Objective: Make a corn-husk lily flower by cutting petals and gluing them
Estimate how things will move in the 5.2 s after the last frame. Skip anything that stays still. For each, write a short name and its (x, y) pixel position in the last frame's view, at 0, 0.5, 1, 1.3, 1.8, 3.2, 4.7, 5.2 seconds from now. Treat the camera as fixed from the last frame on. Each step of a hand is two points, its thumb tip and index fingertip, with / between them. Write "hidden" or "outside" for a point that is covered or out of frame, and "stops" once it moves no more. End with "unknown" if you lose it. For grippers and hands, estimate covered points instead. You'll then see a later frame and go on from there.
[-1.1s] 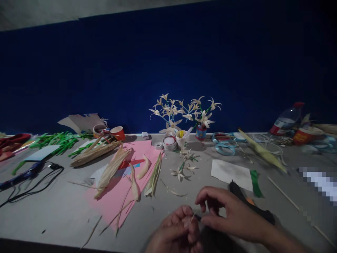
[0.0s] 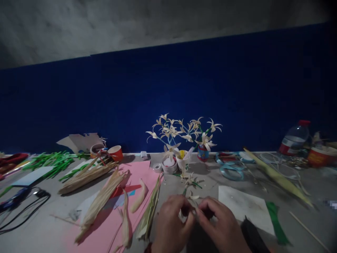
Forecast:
small corn-husk petal: (193, 203) (200, 216) (200, 212) (200, 216) (198, 210) (201, 214) (199, 223) (200, 222)
left hand: (186, 210)/(189, 214) (192, 218)/(196, 223) (194, 215)/(198, 218) (194, 217)/(197, 226) (190, 211)/(192, 223) (193, 218)/(196, 226) (194, 217)/(195, 227) (201, 222)/(198, 227)
right hand: (200, 209)/(201, 217) (201, 213)/(202, 222) (203, 211)/(203, 219) (203, 216)/(202, 223) (205, 209)/(203, 208) (201, 215)/(200, 221) (200, 219)/(203, 222) (198, 218)/(203, 224)

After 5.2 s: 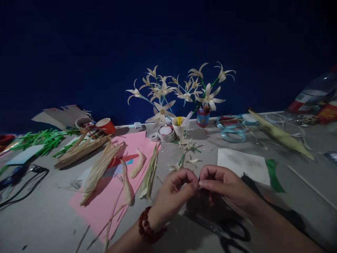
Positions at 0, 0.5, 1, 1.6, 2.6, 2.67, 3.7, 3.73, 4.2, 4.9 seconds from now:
small corn-husk petal: (200, 185) (206, 184) (207, 179) (201, 182) (200, 182) (195, 185) (197, 182) (197, 182) (196, 182) (200, 189)
left hand: (200, 184)/(197, 189) (194, 181)/(193, 186) (192, 179)/(191, 185) (196, 180)/(191, 186) (191, 184)/(195, 193) (188, 182)/(192, 193) (190, 184)/(193, 193) (189, 183)/(192, 193) (190, 183)/(192, 194) (197, 186)/(196, 193)
right hand: (198, 182)/(202, 185) (203, 180)/(208, 185) (205, 175)/(210, 182) (207, 174)/(211, 178) (208, 173)/(206, 177) (212, 168)/(210, 171) (201, 180)/(201, 185) (203, 178)/(202, 183) (201, 181)/(199, 184) (201, 189)/(205, 191)

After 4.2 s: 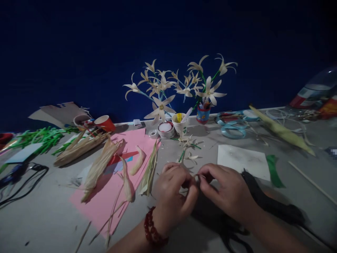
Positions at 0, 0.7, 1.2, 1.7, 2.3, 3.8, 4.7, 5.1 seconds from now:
small corn-husk petal: (197, 179) (201, 186) (201, 176) (201, 175) (201, 173) (202, 186) (200, 184) (202, 183)
left hand: (190, 180)/(193, 191) (197, 183)/(197, 190) (198, 178)/(195, 183) (198, 178)/(198, 181) (200, 179)/(197, 181) (200, 187)/(194, 190) (195, 188)/(191, 190) (195, 185)/(193, 188)
right hand: (202, 177)/(199, 180) (202, 186)/(205, 188) (198, 174)/(204, 180) (201, 170)/(205, 178) (202, 170)/(206, 179) (217, 171)/(217, 175) (220, 170)/(220, 174) (210, 183)/(204, 182)

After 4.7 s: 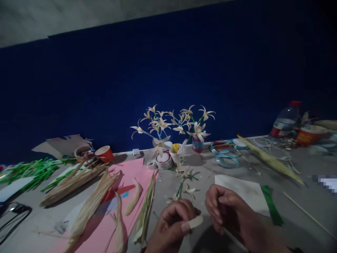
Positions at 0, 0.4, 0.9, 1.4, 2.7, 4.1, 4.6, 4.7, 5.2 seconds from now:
small corn-husk petal: (195, 222) (197, 221) (196, 219) (202, 210) (208, 197) (218, 177) stops
left hand: (190, 227)/(187, 231) (191, 225)/(190, 229) (187, 216)/(198, 221) (177, 208)/(185, 209) (183, 210)/(190, 222) (176, 197)/(179, 202) (192, 182)/(193, 186) (196, 180)/(193, 183) (161, 199)/(166, 203)
right hand: (213, 205)/(213, 210) (206, 221)/(199, 220) (204, 219)/(198, 224) (204, 211)/(204, 220) (207, 203)/(206, 209) (218, 179)/(216, 188) (217, 180)/(216, 192) stops

